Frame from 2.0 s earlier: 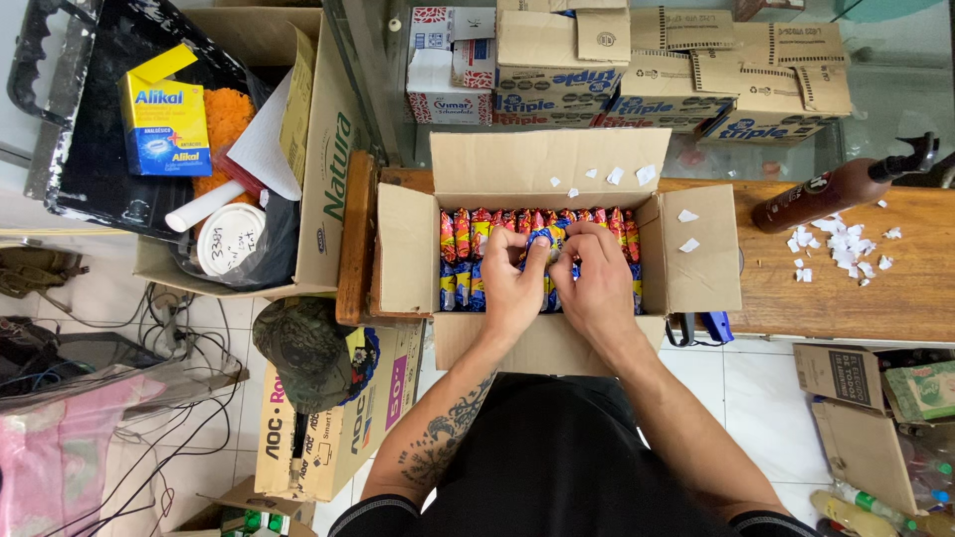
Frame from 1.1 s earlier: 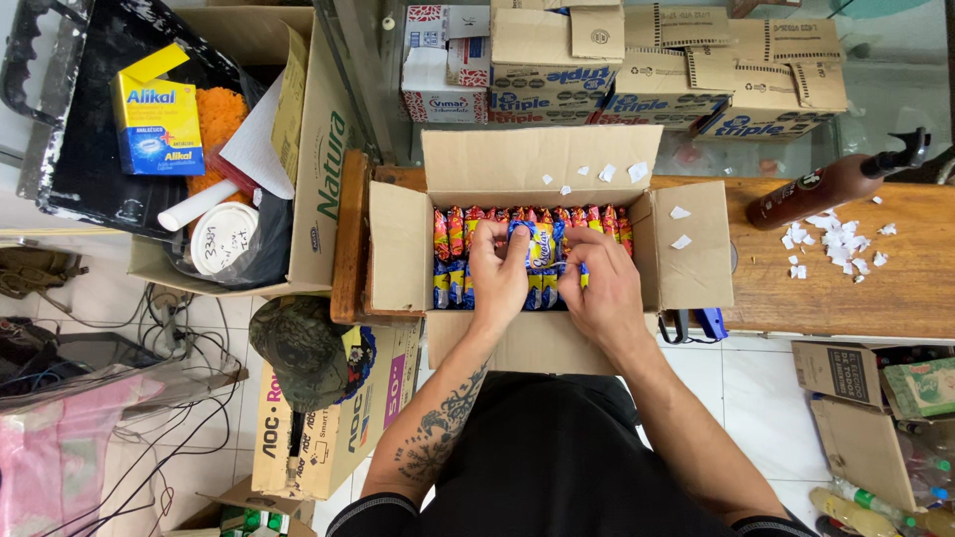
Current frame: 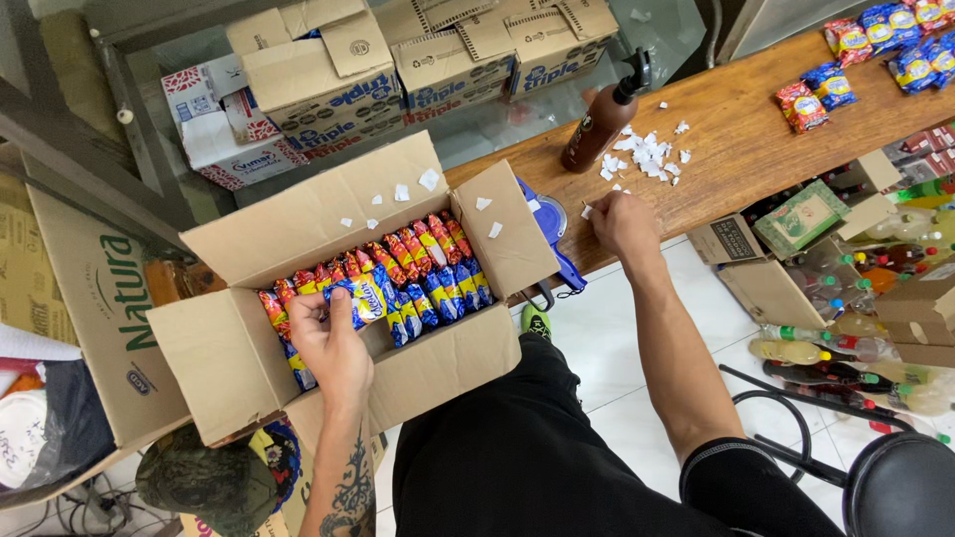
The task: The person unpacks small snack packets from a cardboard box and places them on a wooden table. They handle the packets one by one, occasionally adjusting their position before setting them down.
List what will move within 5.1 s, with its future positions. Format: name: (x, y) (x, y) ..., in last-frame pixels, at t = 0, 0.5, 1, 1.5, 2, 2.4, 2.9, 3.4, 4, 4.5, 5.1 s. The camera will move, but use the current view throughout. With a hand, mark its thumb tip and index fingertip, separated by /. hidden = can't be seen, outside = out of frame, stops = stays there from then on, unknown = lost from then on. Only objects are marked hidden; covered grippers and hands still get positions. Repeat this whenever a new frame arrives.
blue and yellow snack packet: (363, 298) (395, 287) (566, 224) (779, 146) (799, 116) (783, 82) (787, 65) (781, 85) hidden hidden hidden
red and yellow snack packet: (801, 106) (801, 106) (801, 106) (801, 106) (807, 107) (792, 76) (800, 58) hidden hidden hidden hidden
blue and yellow snack packet: (830, 85) (830, 85) (830, 85) (830, 85) (837, 92) (819, 64) (828, 49) hidden hidden hidden hidden
blue and yellow snack packet: hidden hidden hidden hidden hidden hidden hidden hidden (404, 319) (367, 310) (349, 295)
left hand: (333, 290)/(328, 301) (380, 271)/(370, 262) (559, 242)/(533, 200) (529, 230)/(512, 206) (455, 268)/(440, 259) (448, 272)/(434, 266) (435, 288)/(419, 285) (373, 290)/(361, 275) (426, 331)/(394, 305) (366, 317)/(346, 290) (356, 294)/(337, 272)
right hand: (591, 214)/(601, 216) (563, 198)/(571, 196) (557, 237)/(562, 209) (753, 149)/(766, 140) (787, 120)/(819, 109) (781, 76)/(803, 63) (788, 61)/(815, 46) (663, 171)/(655, 180) (433, 318)/(425, 311) (386, 297)/(371, 281) (369, 306)/(359, 289)

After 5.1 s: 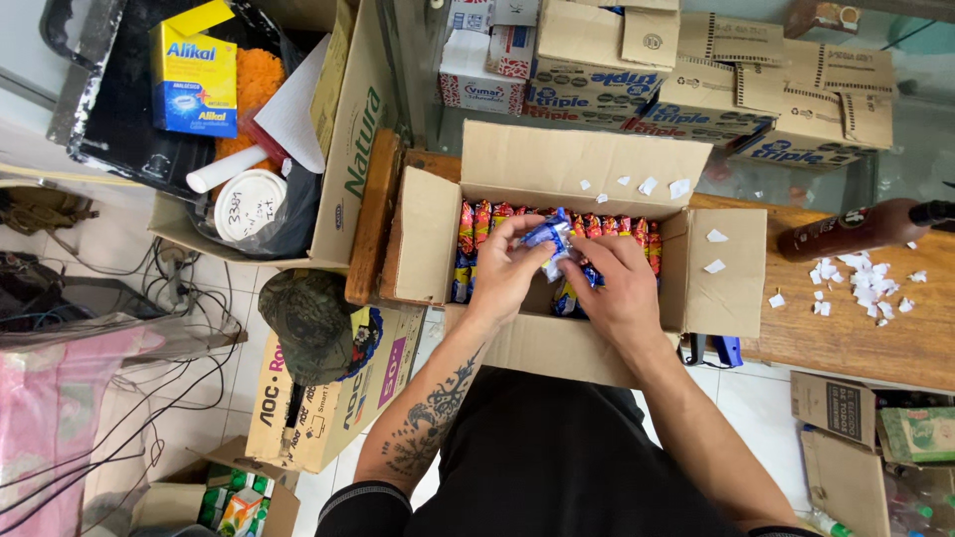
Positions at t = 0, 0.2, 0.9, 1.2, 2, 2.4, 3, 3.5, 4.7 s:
left hand: (554, 244)/(546, 217) (553, 243)/(540, 219) (553, 242)/(541, 221) (550, 240)/(539, 220) (551, 241)/(540, 220) (551, 240)/(540, 219) (552, 240)/(540, 219) (565, 246)/(547, 224) (570, 279)/(560, 231)
right hand: (565, 260)/(570, 241) (567, 260)/(566, 247) (565, 259)/(567, 256) (563, 262)/(563, 255) (564, 260)/(563, 254) (560, 265)/(564, 263) (561, 264)/(564, 259) (575, 258)/(573, 254) (587, 267)/(586, 277)

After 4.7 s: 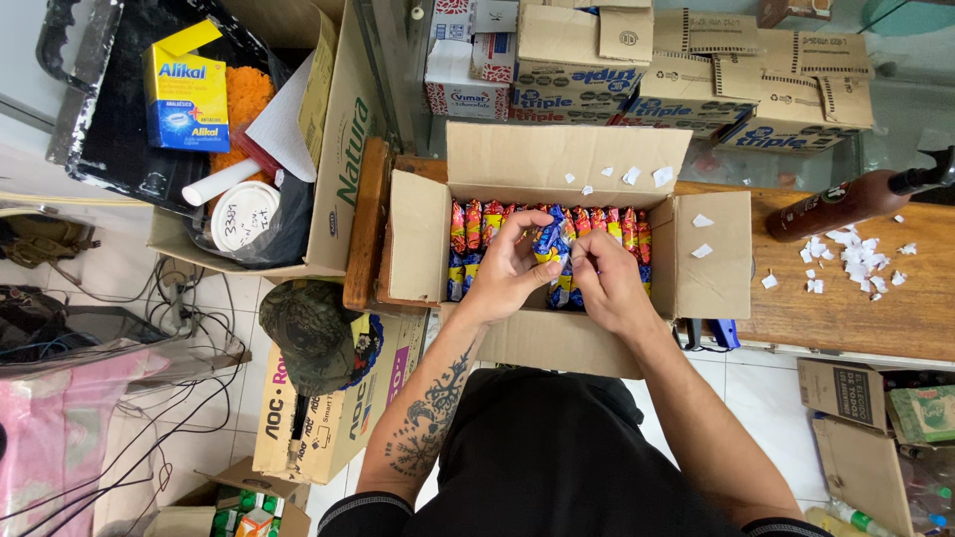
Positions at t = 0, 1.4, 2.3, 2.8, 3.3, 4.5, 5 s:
blue and yellow snack packet: (554, 243) (556, 245) (557, 244) (561, 246) (567, 254) (641, 240) (654, 238)
left hand: (562, 268)/(550, 222) (566, 262)/(545, 236) (565, 260)/(544, 234) (567, 261)/(560, 246) (566, 259)/(574, 253) (649, 257)/(627, 235) (658, 253)/(640, 230)
right hand: (578, 256)/(577, 265) (579, 252)/(594, 236) (577, 252)/(592, 225) (583, 255)/(594, 228) (585, 259)/(588, 234) (789, 311)/(808, 307) (826, 314)/(864, 317)

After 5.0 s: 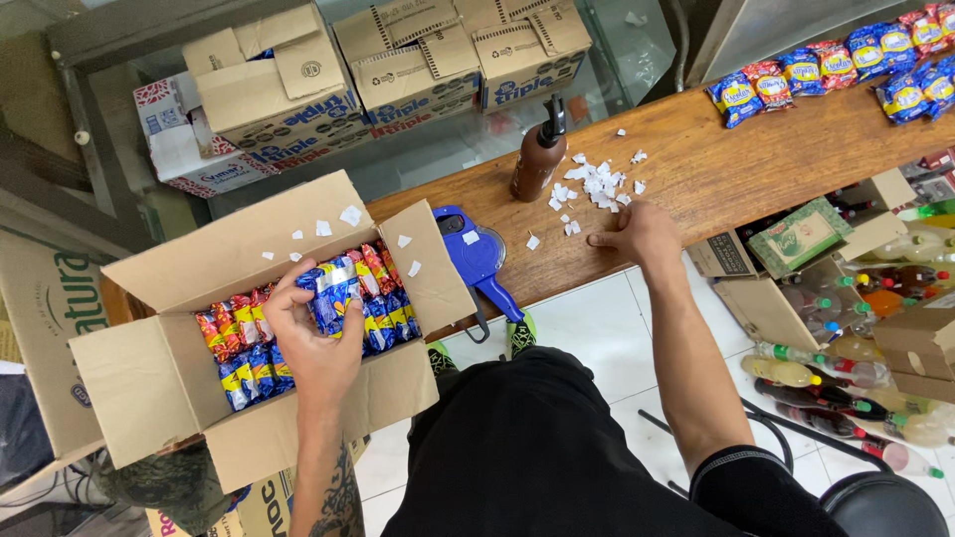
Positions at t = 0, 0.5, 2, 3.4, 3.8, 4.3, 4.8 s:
blue and yellow snack packet: (334, 294) (327, 296) (355, 297) (355, 290) (354, 307) (347, 316) (344, 322)
small white sticker scrap: hidden (594, 244) (544, 279) stops
left hand: (355, 301)/(307, 299) (350, 304)/(302, 303) (354, 291)/(351, 276) (344, 306)/(340, 276) (348, 298)/(350, 284) (344, 295)/(348, 304) (343, 300)/(343, 318)
right hand: (597, 243)/(628, 230) (596, 241)/(608, 231) (376, 311)/(354, 284) (364, 298)/(353, 285) (365, 310)/(356, 301) (362, 311)/(352, 312) (357, 311)/(347, 314)

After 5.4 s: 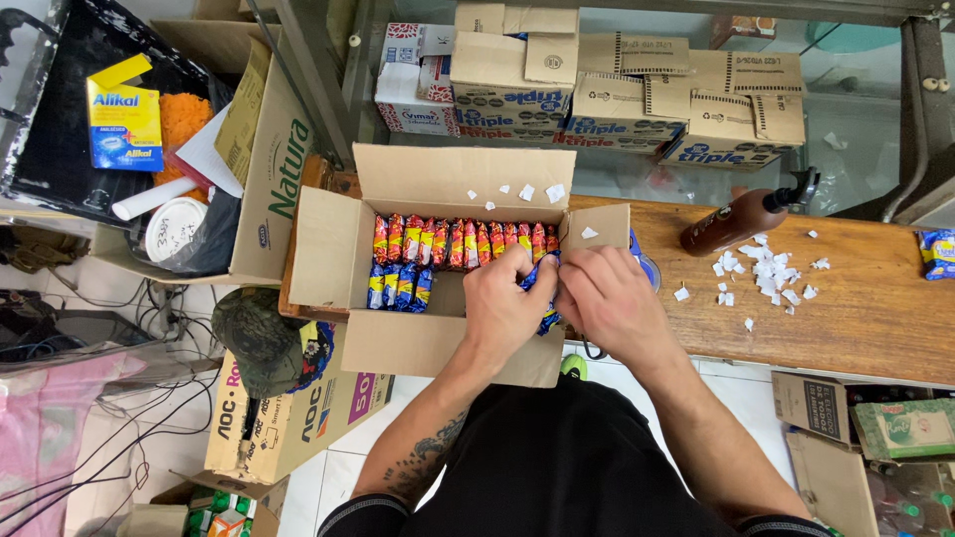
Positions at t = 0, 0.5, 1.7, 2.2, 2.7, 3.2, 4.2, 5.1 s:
right hand: (564, 275)/(564, 276) (575, 284)/(569, 270) (560, 298)/(565, 282) (556, 297)/(559, 293) (558, 295)/(562, 291) (564, 299)/(577, 291) (589, 287)/(576, 285) (586, 284)/(585, 293)

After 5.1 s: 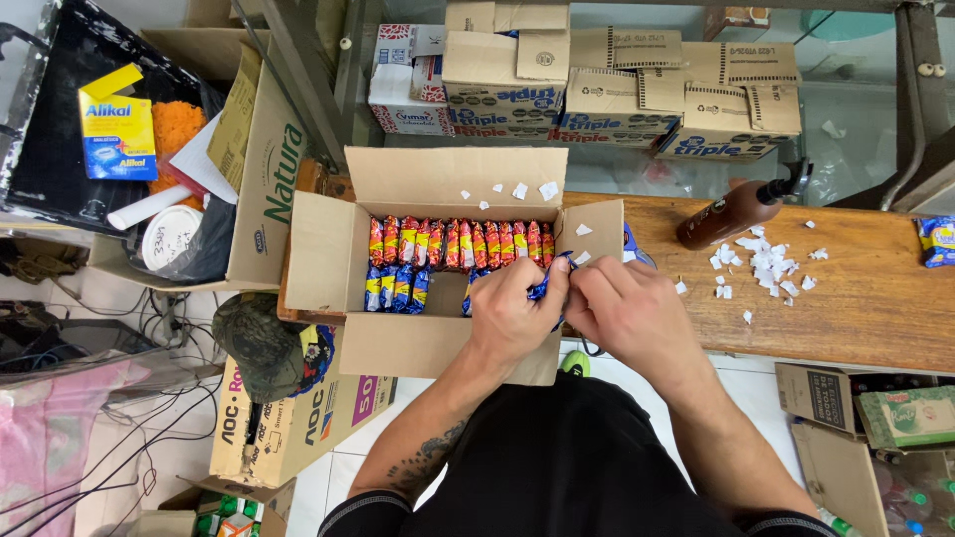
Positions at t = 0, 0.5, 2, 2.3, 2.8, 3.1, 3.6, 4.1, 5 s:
blue and yellow snack packet: (552, 286) (553, 286) (551, 284) (545, 286) (543, 291) (547, 294) (551, 294) (524, 278) (543, 284)
small white sticker scrap: hidden (571, 293) hidden hidden hidden hidden (624, 298) (750, 312) (774, 299)
left hand: (559, 260)/(536, 297) (556, 259)/(534, 295) (547, 254)/(528, 294) (551, 259)/(529, 298) (548, 260)/(525, 299) (544, 260)/(522, 302) (543, 263)/(521, 297) (512, 243)/(499, 274) (526, 243)/(514, 279)
right hand: (581, 281)/(580, 290) (579, 295)/(578, 302) (567, 300)/(574, 293) (561, 288)/(561, 288) (571, 291)/(563, 300) (575, 303)/(572, 310) (620, 288)/(633, 304) (740, 318)/(751, 315) (788, 299)/(799, 309)

